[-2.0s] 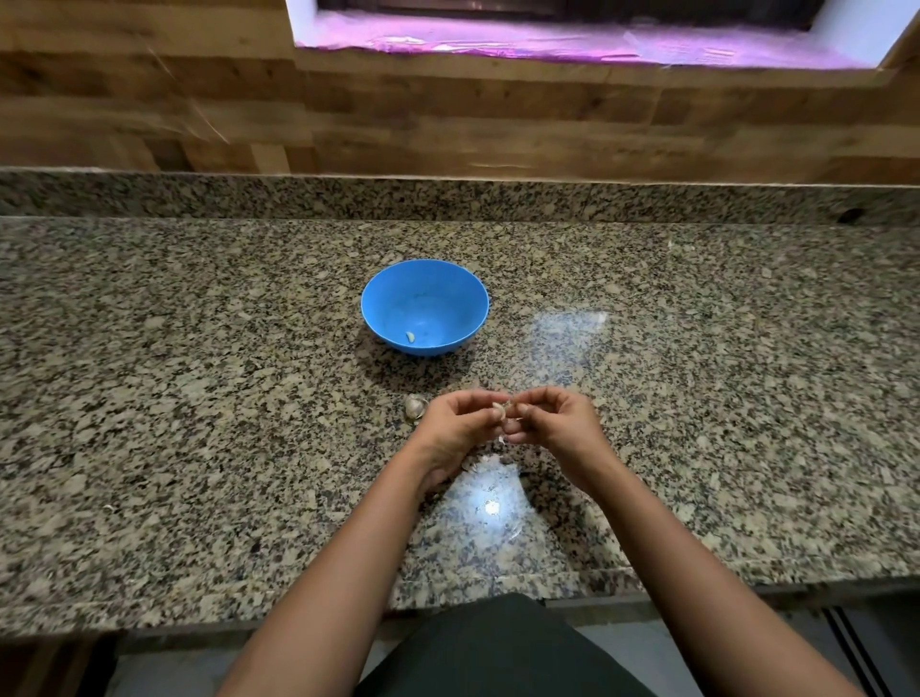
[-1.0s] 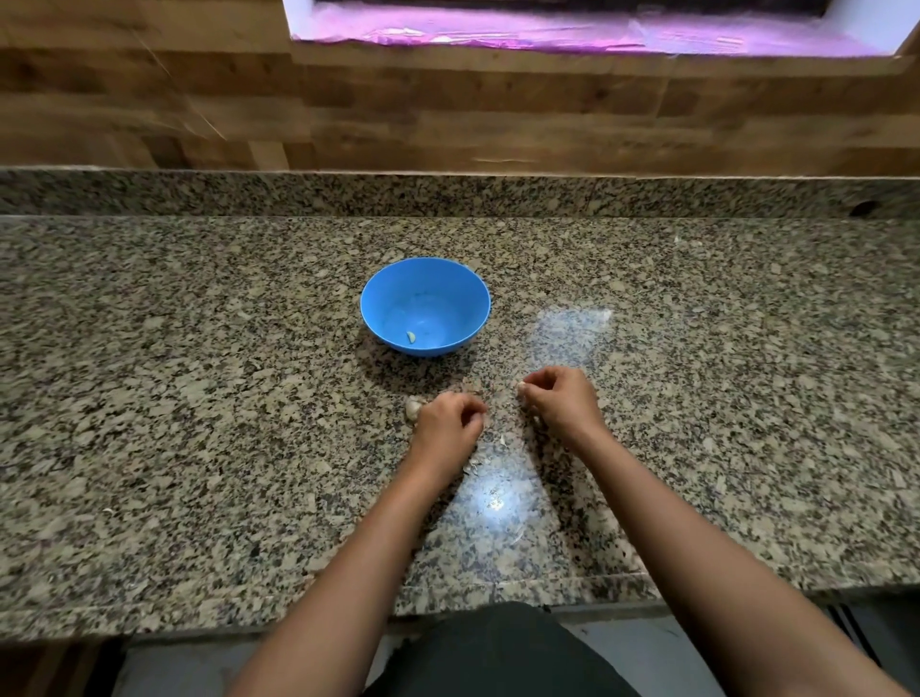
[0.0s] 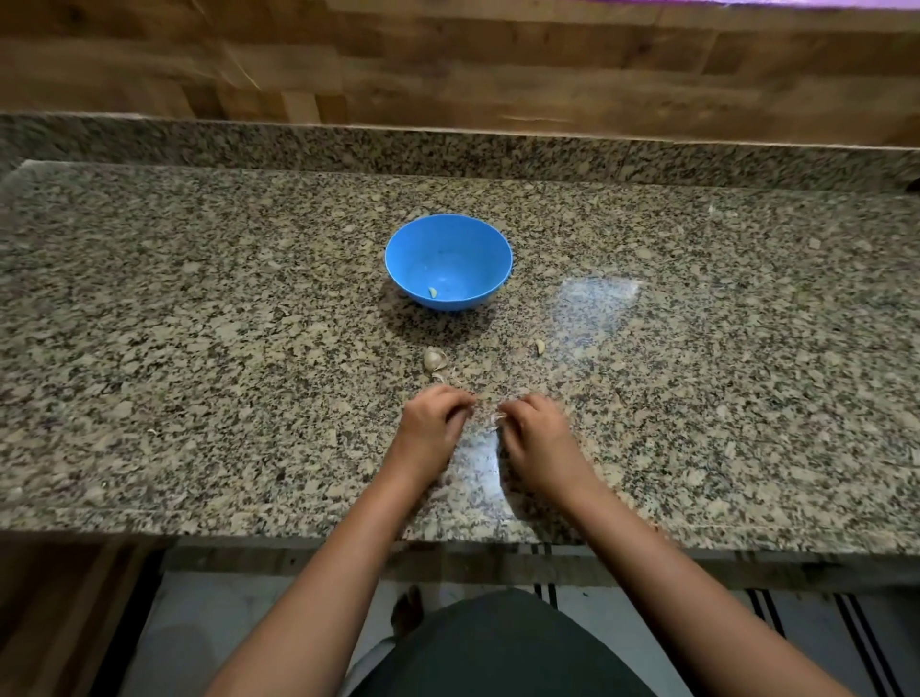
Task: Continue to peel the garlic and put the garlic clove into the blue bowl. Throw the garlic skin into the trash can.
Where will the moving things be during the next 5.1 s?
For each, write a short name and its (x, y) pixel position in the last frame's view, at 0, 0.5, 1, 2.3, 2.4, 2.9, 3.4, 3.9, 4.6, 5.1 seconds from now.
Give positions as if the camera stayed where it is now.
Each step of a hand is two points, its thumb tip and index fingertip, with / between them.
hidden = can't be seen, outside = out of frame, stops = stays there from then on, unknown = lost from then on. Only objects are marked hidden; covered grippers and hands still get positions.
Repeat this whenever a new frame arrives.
garlic skin pieces: (476, 405) (441, 386) hidden (36, 672) outside outside outside hidden hidden hidden
left hand: (468, 404)/(473, 389) (432, 386)/(438, 359) (458, 419)/(459, 393) (41, 668)/(21, 670) outside outside outside outside (318, 384)/(326, 385) (432, 347)/(444, 345)
right hand: (499, 416)/(496, 396) (438, 400)/(456, 354) (496, 441)/(480, 418) (116, 634)/(81, 644) outside outside outside outside (386, 386)/(379, 375) (533, 343)/(537, 350)

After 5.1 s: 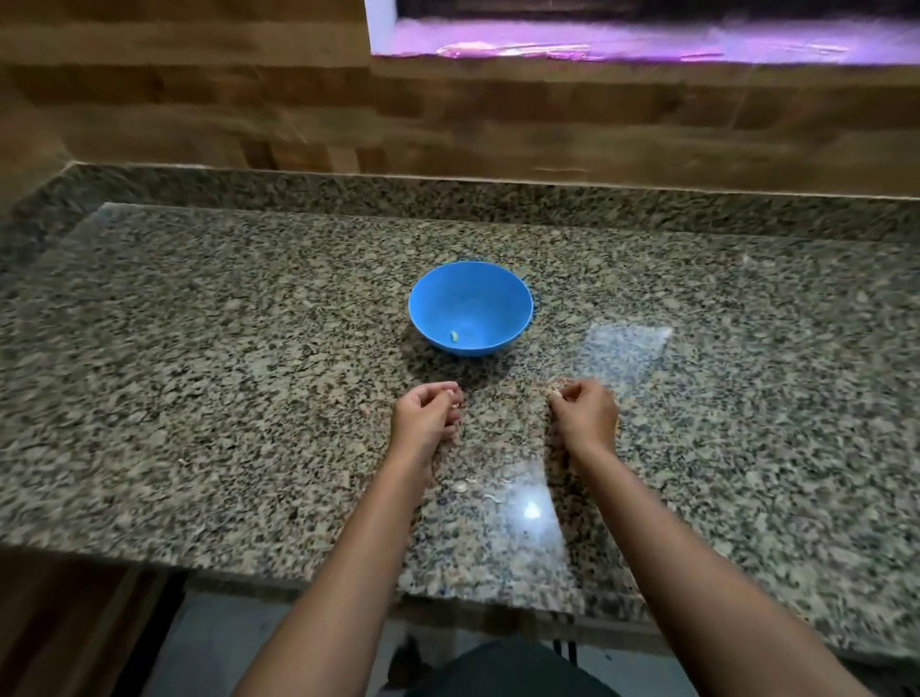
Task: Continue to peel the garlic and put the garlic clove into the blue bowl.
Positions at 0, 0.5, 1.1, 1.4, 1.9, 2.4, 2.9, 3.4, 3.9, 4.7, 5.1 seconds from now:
garlic clove: (552, 392) (477, 330) (453, 326) stops
garlic clove: hidden hidden hidden hidden (483, 409) (494, 404) (518, 446) (514, 422) (512, 414) (506, 428) (506, 421)
left hand: (448, 393)/(459, 392) (466, 405)/(458, 376) (477, 410)/(480, 382) (475, 417)/(480, 387) (462, 414)/(464, 384) (491, 404)/(502, 395) (499, 453)/(496, 423) (511, 421)/(509, 423) (515, 411)/(515, 415) (511, 429)/(506, 424) (508, 421)/(507, 419)
right hand: (552, 392)/(555, 399) (494, 299)/(500, 299) (476, 390)/(473, 393) (472, 394)/(475, 398) (486, 415)/(489, 411) (506, 411)/(503, 407) (538, 442)/(520, 443) (518, 428)/(514, 421) (514, 423)/(510, 413) (509, 427)/(496, 422) (505, 424)/(497, 417)

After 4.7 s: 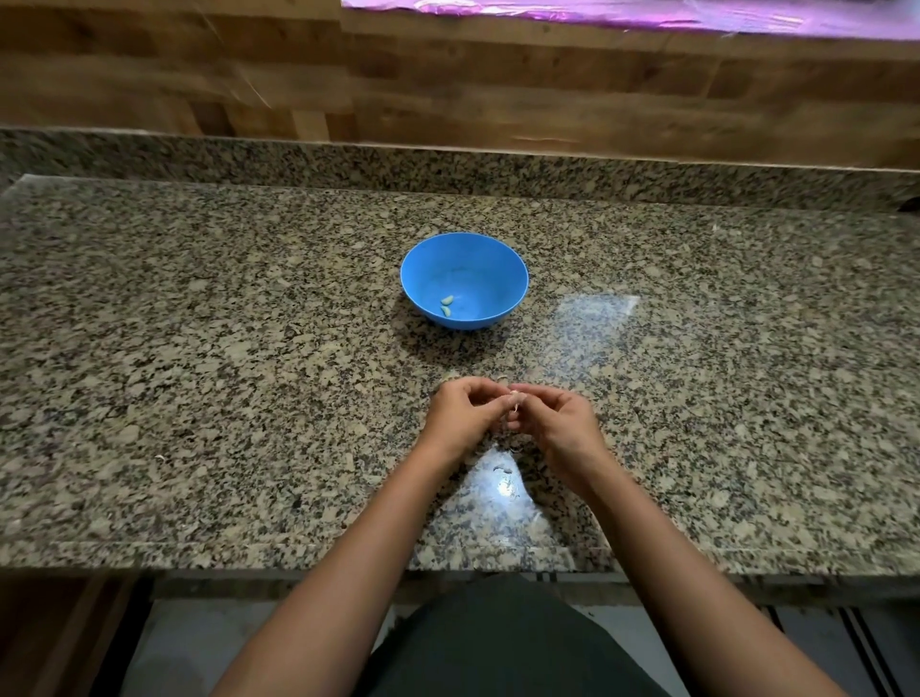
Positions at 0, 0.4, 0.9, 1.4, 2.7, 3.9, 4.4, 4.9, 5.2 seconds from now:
garlic clove: (516, 398) (515, 391) (524, 393) (511, 395) (507, 388) (544, 363) stops
garlic skin pieces: hidden hidden hidden hidden hidden (488, 410) (462, 406) (498, 427) (478, 429)
left hand: (518, 399)/(511, 395) (514, 392)/(512, 390) (497, 390)/(499, 391) (510, 390)/(510, 388) (508, 385)/(505, 390) (475, 404)/(475, 403) (451, 410)/(458, 397) (491, 417)/(491, 384) (483, 432)/(496, 415)
right hand: (517, 397)/(504, 393) (513, 394)/(503, 388) (528, 389)/(519, 385) (513, 399)/(508, 395) (512, 393)/(511, 389) (515, 397)/(539, 376) (468, 402)/(477, 367) (514, 460)/(502, 431) (526, 478)/(514, 453)

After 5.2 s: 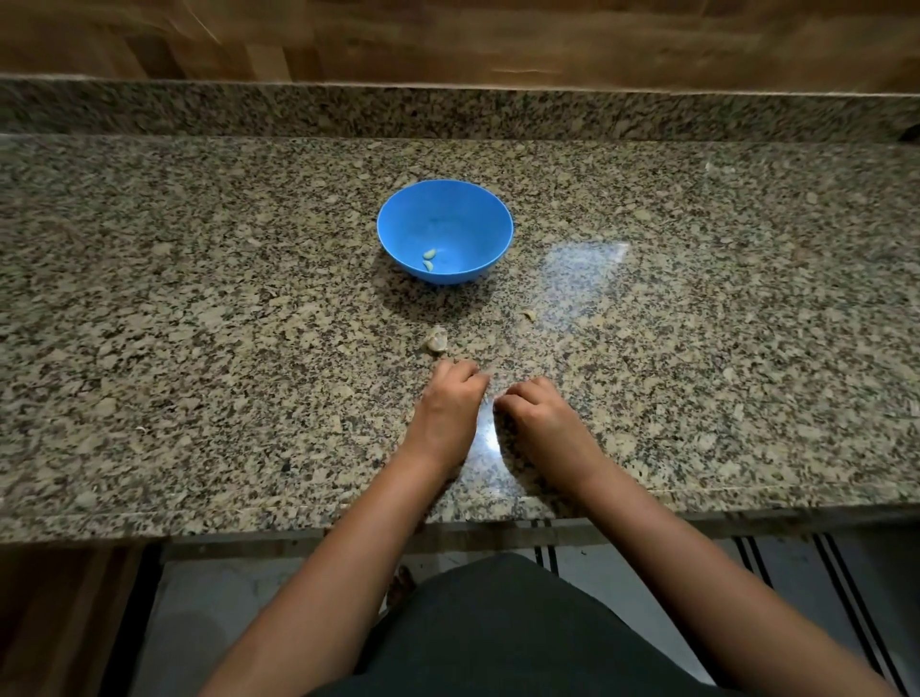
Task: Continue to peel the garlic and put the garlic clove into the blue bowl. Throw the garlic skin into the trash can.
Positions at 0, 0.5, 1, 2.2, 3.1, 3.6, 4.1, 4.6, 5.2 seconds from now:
garlic bulb: (437, 339) (437, 339) (437, 339) (437, 339) (437, 339) (437, 339) (437, 339) (437, 339) (459, 325)
garlic clove: (529, 315) (529, 315) (529, 315) (529, 315) (529, 315) (529, 316) (529, 317) (469, 234) (454, 255)
garlic skin pieces: (466, 385) (428, 392) outside outside hidden hidden hidden hidden hidden
left hand: (471, 388)/(484, 370) (425, 394)/(428, 381) outside outside (6, 481)/outside (420, 311)/(433, 310) (441, 294)/(452, 293) (437, 306)/(434, 295) (461, 329)/(460, 310)
right hand: (516, 430)/(503, 407) (462, 400)/(451, 394) outside outside (122, 450)/(118, 430) (499, 310)/(503, 300) (531, 313)/(527, 312) (475, 212)/(479, 211) (459, 324)/(459, 314)

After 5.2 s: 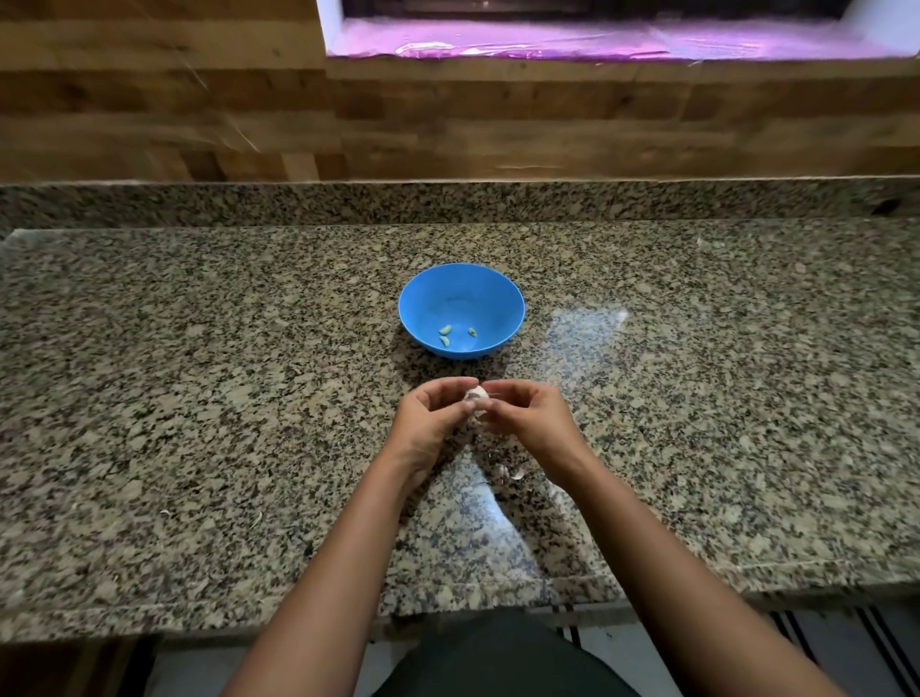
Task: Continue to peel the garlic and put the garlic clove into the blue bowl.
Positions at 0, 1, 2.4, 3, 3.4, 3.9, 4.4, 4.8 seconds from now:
garlic bulb: (477, 400) (474, 402) hidden hidden (456, 416) stops
garlic clove: hidden hidden (504, 405) (498, 412) (528, 447) (531, 451) (510, 450) (504, 420)
left hand: (481, 405)/(479, 387) (483, 408)/(485, 388) (500, 409)/(502, 397) (497, 404)/(500, 414) (502, 443)/(504, 427) (504, 457)/(502, 435) (501, 454)/(503, 430) (500, 429)/(501, 427)
right hand: (479, 401)/(478, 391) (480, 395)/(482, 393) (504, 405)/(491, 414) (504, 416)/(501, 410) (532, 447)/(535, 456) (528, 455)/(533, 443) (513, 452)/(514, 449) (504, 429)/(496, 420)

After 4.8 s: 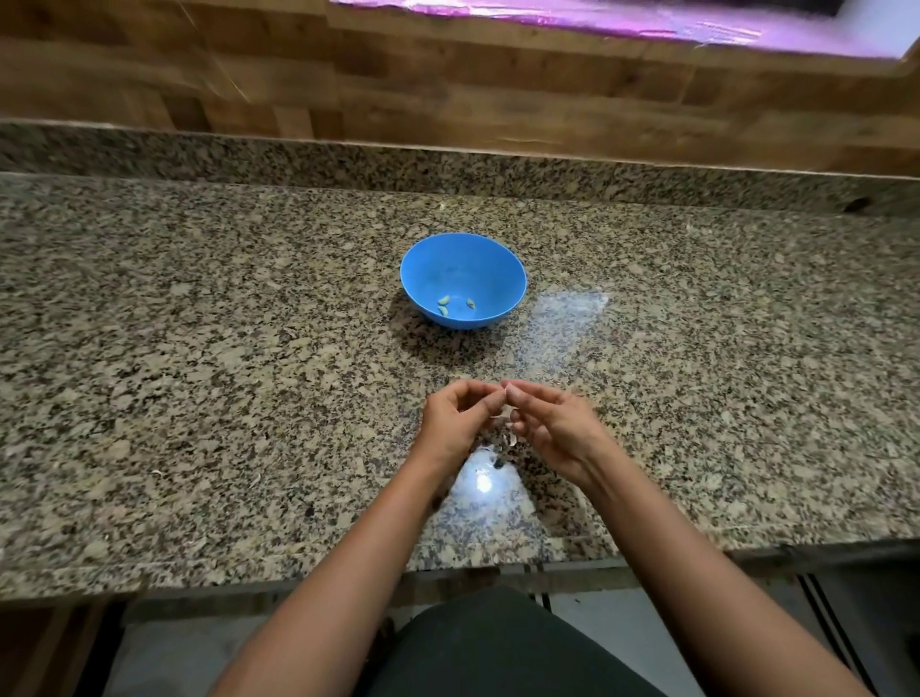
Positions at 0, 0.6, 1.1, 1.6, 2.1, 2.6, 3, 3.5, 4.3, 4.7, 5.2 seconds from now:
garlic clove: (507, 388) (517, 417) (513, 424) (513, 417) (511, 407) (519, 397) (519, 393) (515, 385) (505, 381) (509, 388) (509, 394)
left hand: (503, 397)/(503, 395) (508, 412)/(502, 397) (503, 425)/(497, 392) (503, 427)/(496, 393) (499, 415)/(499, 401) (519, 396)/(513, 394) (516, 395)/(513, 397) (511, 390)/(509, 378) (502, 389)/(497, 378) (505, 393)/(505, 388) (494, 395)/(494, 391)
right hand: (507, 396)/(499, 388) (518, 418)/(519, 422) (512, 421)/(508, 418) (515, 413)/(510, 416) (517, 408)/(509, 410) (520, 400)/(513, 400) (514, 396)/(509, 397) (514, 387)/(506, 378) (507, 385)/(505, 385) (510, 391)/(508, 388) (511, 395)/(512, 393)

